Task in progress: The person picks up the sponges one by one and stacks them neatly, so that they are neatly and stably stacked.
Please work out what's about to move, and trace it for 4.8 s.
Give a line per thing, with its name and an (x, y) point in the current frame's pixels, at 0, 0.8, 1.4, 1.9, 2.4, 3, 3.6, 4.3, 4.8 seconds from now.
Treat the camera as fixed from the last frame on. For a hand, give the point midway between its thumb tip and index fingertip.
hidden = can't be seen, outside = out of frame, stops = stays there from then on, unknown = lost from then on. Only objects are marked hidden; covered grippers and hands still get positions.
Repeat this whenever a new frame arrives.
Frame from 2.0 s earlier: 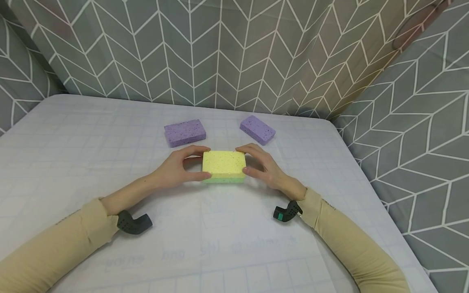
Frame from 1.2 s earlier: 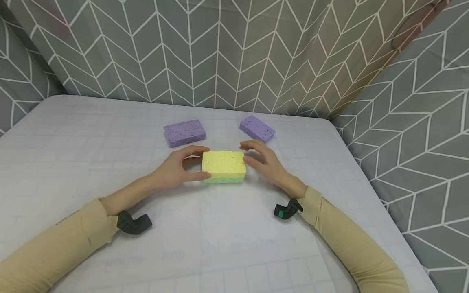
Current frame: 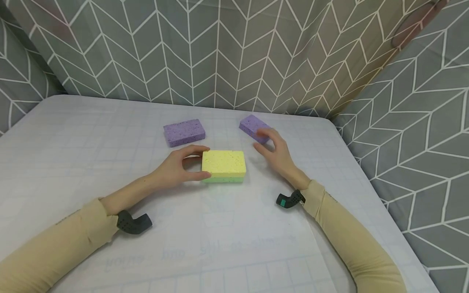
right hand: (255, 138) (268, 129) (267, 130) (266, 132) stops

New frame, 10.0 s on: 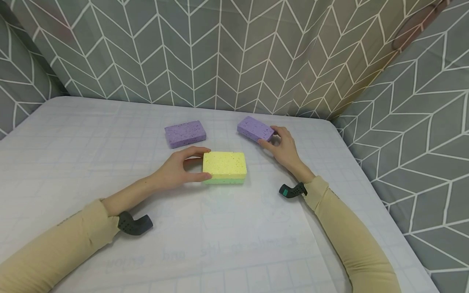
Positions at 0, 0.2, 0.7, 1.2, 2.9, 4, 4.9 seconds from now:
purple sponge: (256, 130) (255, 130) (252, 132) (248, 133) (242, 136) (236, 146) (230, 152)
right hand: (264, 134) (263, 134) (261, 135) (258, 137) (253, 140) (248, 146) (243, 152)

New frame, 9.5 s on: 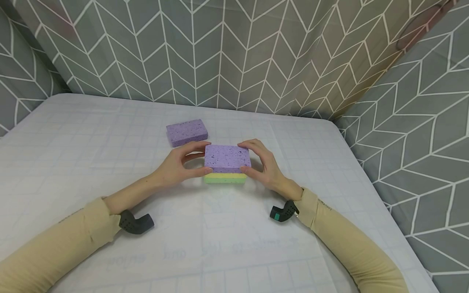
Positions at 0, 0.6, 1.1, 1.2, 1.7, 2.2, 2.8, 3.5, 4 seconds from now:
left hand: (208, 159) (206, 157) (205, 156) (205, 156) (205, 154) (204, 153) (198, 145) (182, 132) (174, 127)

